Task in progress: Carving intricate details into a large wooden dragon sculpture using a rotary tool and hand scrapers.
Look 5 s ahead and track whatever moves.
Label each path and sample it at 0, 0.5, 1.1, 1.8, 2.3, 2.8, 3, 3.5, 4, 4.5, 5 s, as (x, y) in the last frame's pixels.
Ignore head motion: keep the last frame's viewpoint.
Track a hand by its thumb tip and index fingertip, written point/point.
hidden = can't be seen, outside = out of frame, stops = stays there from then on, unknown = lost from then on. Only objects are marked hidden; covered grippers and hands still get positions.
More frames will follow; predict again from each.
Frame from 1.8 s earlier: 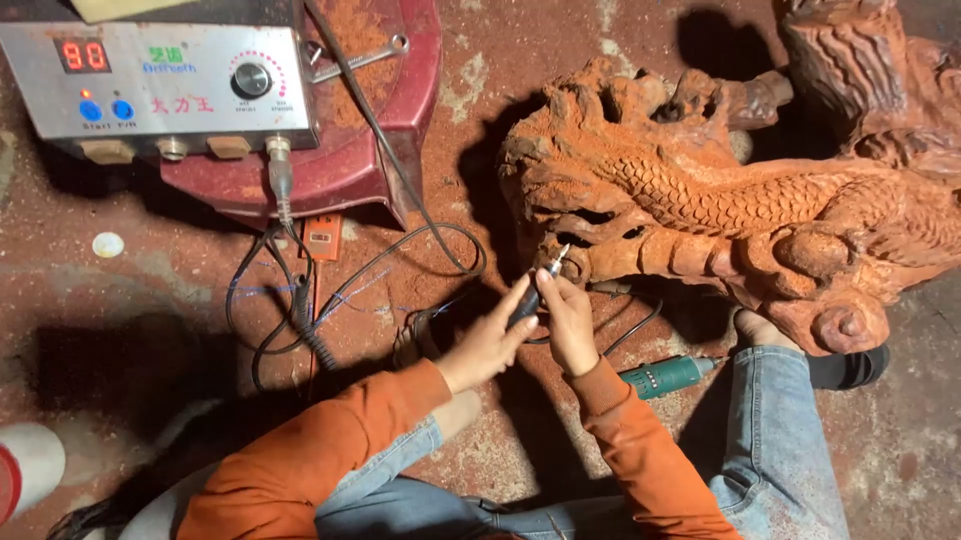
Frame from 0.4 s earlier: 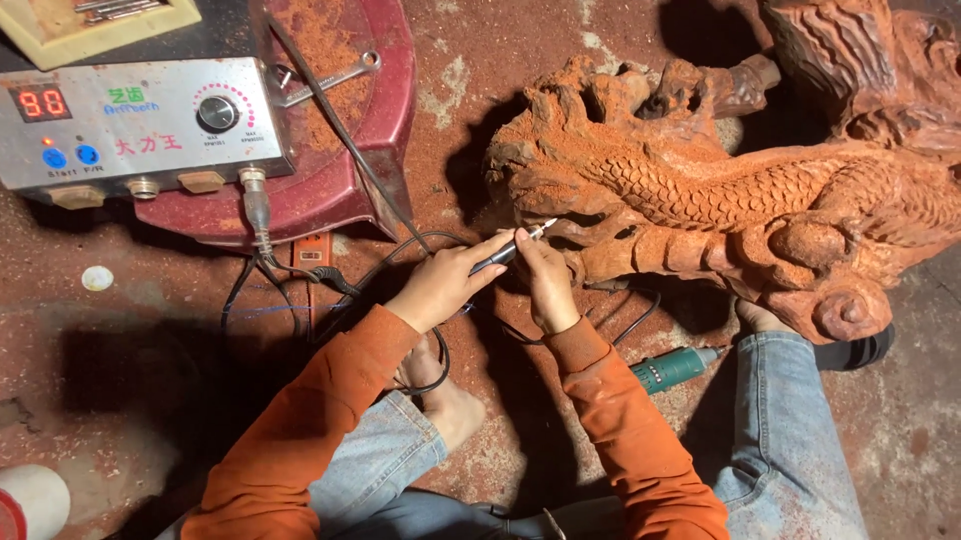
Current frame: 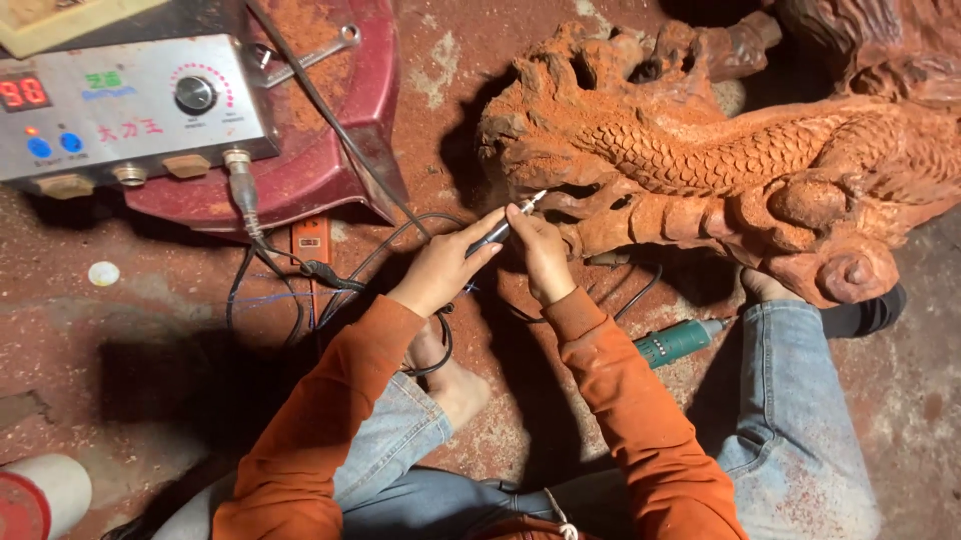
black pen-style rotary carving handpiece: (497, 233) (493, 237) (503, 241) (515, 245) (519, 236) (513, 248) (511, 247) (466, 216) (484, 209) (499, 255) (501, 252)
left hand: (497, 249)/(505, 212) (491, 253)/(498, 220) (503, 257)/(499, 229) (515, 260)/(508, 233) (517, 264)/(507, 234) (509, 269)/(499, 244) (503, 271)/(494, 240) (469, 238)/(492, 208) (484, 228)/(502, 195) (509, 281)/(507, 235) (508, 279)/(506, 232)
right hand: (518, 210)/(510, 230) (504, 214)/(504, 242) (505, 219)/(511, 248) (507, 221)/(522, 251) (516, 222)/(524, 247) (510, 230)/(525, 260) (515, 234)/(521, 263) (488, 207)/(467, 203) (515, 194)/(493, 176) (510, 226)/(483, 229) (514, 227)/(487, 215)

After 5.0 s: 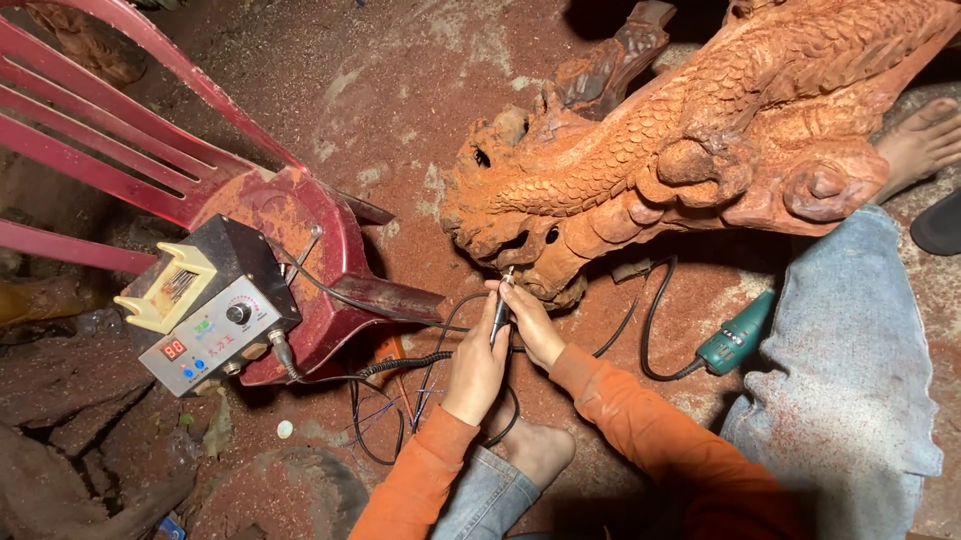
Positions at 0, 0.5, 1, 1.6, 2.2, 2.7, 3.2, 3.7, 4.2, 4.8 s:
black pen-style rotary carving handpiece: (500, 309) (501, 306) (499, 309) (495, 303) (477, 289) (506, 306) (511, 301) (522, 295) (512, 312) (501, 298)
left hand: (507, 329)/(494, 292) (505, 328)/(494, 290) (508, 330)/(492, 292) (492, 321)/(498, 287) (470, 304)/(482, 276) (504, 327)/(503, 286) (511, 322)/(510, 280) (527, 316)/(521, 275) (512, 335)/(508, 292) (498, 318)/(500, 280)
right hand: (503, 285)/(485, 283) (507, 283)/(488, 282) (502, 283)/(488, 286) (504, 277)/(486, 270) (495, 265)/(476, 261) (514, 280)/(510, 303) (520, 274)/(516, 297) (526, 260)/(518, 290) (518, 285)/(514, 309) (513, 272)/(506, 294)

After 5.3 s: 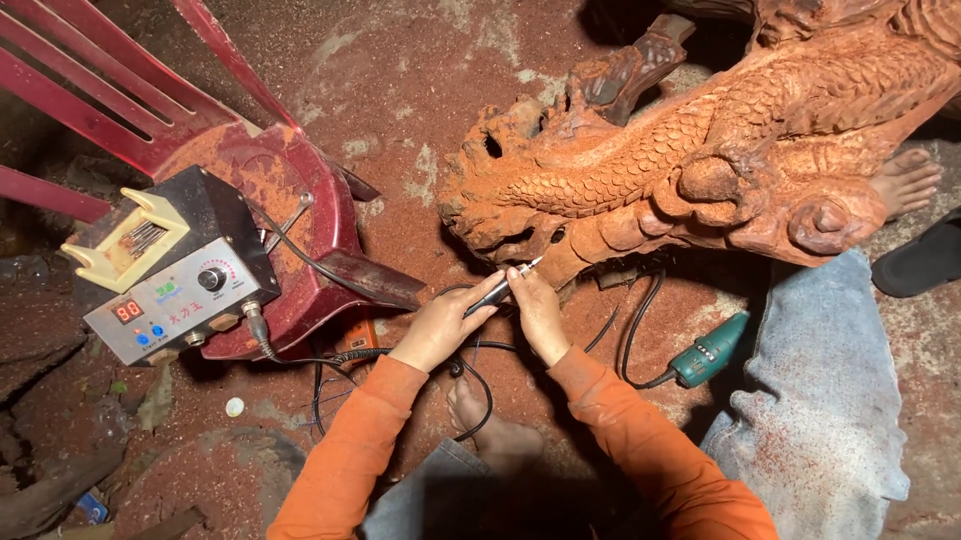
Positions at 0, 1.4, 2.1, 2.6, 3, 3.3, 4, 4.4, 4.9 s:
black pen-style rotary carving handpiece: (497, 294) (491, 300) (481, 302) (467, 283) (460, 280) (455, 278) (460, 288) (472, 298) (483, 301)
left hand: (491, 311)/(499, 276) (489, 319)/(492, 284) (489, 320)/(480, 284) (461, 302)/(468, 269) (451, 299)/(455, 266) (446, 295)/(453, 263) (450, 304)/(455, 271) (472, 316)/(465, 280) (487, 318)/(477, 287)
right hand: (512, 272)/(502, 295) (499, 278)/(496, 291) (482, 275)/(487, 299) (484, 255)/(469, 263) (475, 253)/(467, 263) (472, 253)/(461, 260) (475, 263)/(468, 274) (477, 273)/(479, 288) (480, 280)/(491, 302)

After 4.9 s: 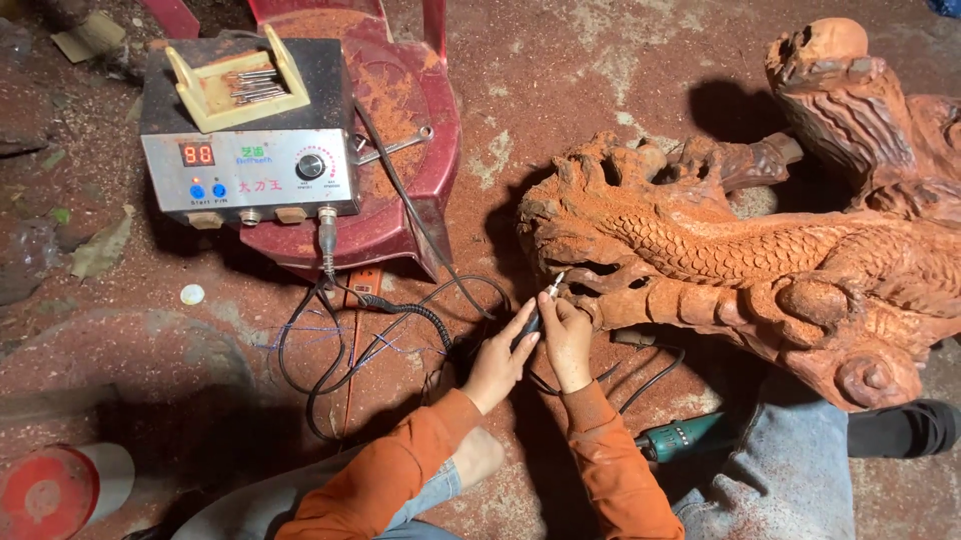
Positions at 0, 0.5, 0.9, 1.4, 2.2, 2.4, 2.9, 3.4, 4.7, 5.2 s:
black pen-style rotary carving handpiece: (535, 318) (540, 318) (543, 312) (552, 291) (550, 308) (570, 289) (601, 273) (599, 271) (615, 300) (616, 301)
left hand: (533, 336)/(533, 302) (539, 338)/(538, 303) (539, 336)/(537, 302) (553, 312)/(558, 272) (547, 324)/(557, 290) (571, 309)/(585, 279) (598, 284)/(615, 261) (595, 283)/(619, 258) (608, 323)/(614, 283) (610, 321)/(608, 286)
right hand: (543, 297)/(538, 322) (545, 296)/(543, 323) (545, 293)/(541, 320) (569, 268)/(557, 299) (569, 282)/(551, 299) (599, 268)/(577, 281) (630, 265)/(598, 266) (625, 265)/(593, 262) (642, 268)/(614, 289) (651, 263)/(630, 293)

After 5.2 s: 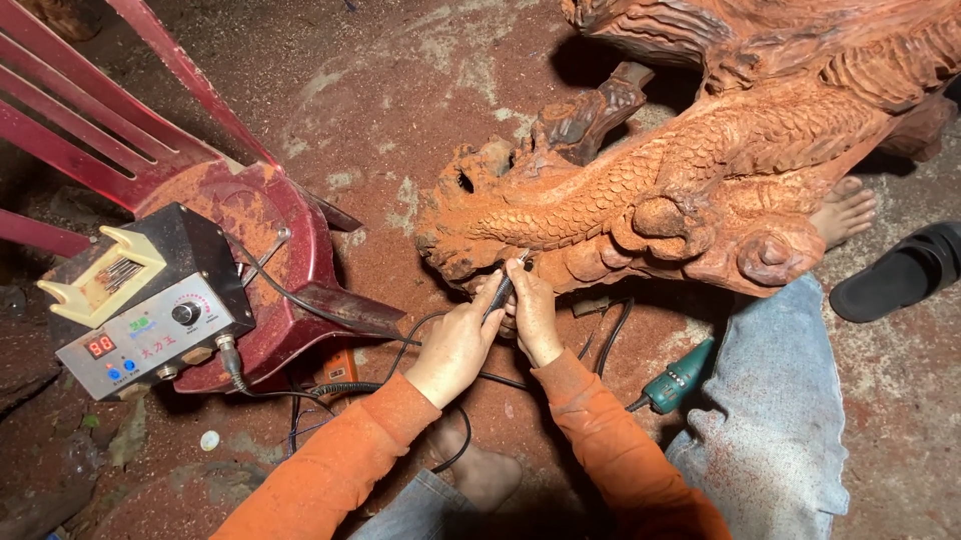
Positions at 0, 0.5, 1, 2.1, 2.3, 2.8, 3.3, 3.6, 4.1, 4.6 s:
black pen-style rotary carving handpiece: (502, 293) (495, 297) (481, 278) (501, 343) (515, 340) (618, 300) (617, 294) (619, 290) (617, 297) (627, 292)
left hand: (502, 313)/(498, 280) (490, 320)/(491, 285) (473, 295)/(484, 262) (502, 364)/(494, 323) (521, 364)/(514, 319) (619, 325)/(628, 277) (623, 316)/(633, 269) (626, 313)/(638, 266) (631, 320)/(635, 270) (627, 323)/(633, 275)
right hand: (510, 246)/(508, 280) (510, 270)/(498, 288) (507, 253)/(490, 272) (505, 320)/(502, 342) (522, 316)/(514, 338) (637, 274)/(614, 263) (639, 262)/(617, 262) (639, 265)/(618, 271) (635, 262)/(613, 265) (649, 267)/(623, 264)

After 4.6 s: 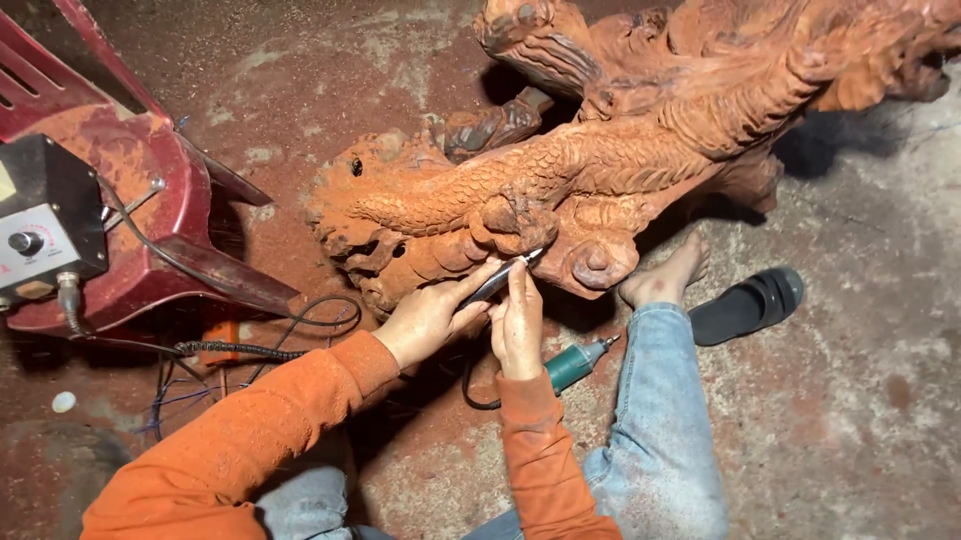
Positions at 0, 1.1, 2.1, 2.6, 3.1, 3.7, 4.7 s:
black pen-style rotary carving handpiece: (494, 282) (500, 285) (486, 287) (482, 287) (518, 290) (555, 271) (573, 307)
left hand: (482, 308)/(495, 265) (492, 313)/(497, 267) (477, 312)/(486, 265) (473, 311)/(482, 263) (509, 309)/(527, 273) (547, 281)/(554, 263) (563, 329)/(569, 299)
right hand: (521, 263)/(502, 259) (528, 261)/(505, 264) (509, 266)/(492, 263) (505, 264)/(487, 262) (552, 278)/(530, 266) (590, 262)/(558, 269) (596, 290)/(571, 297)

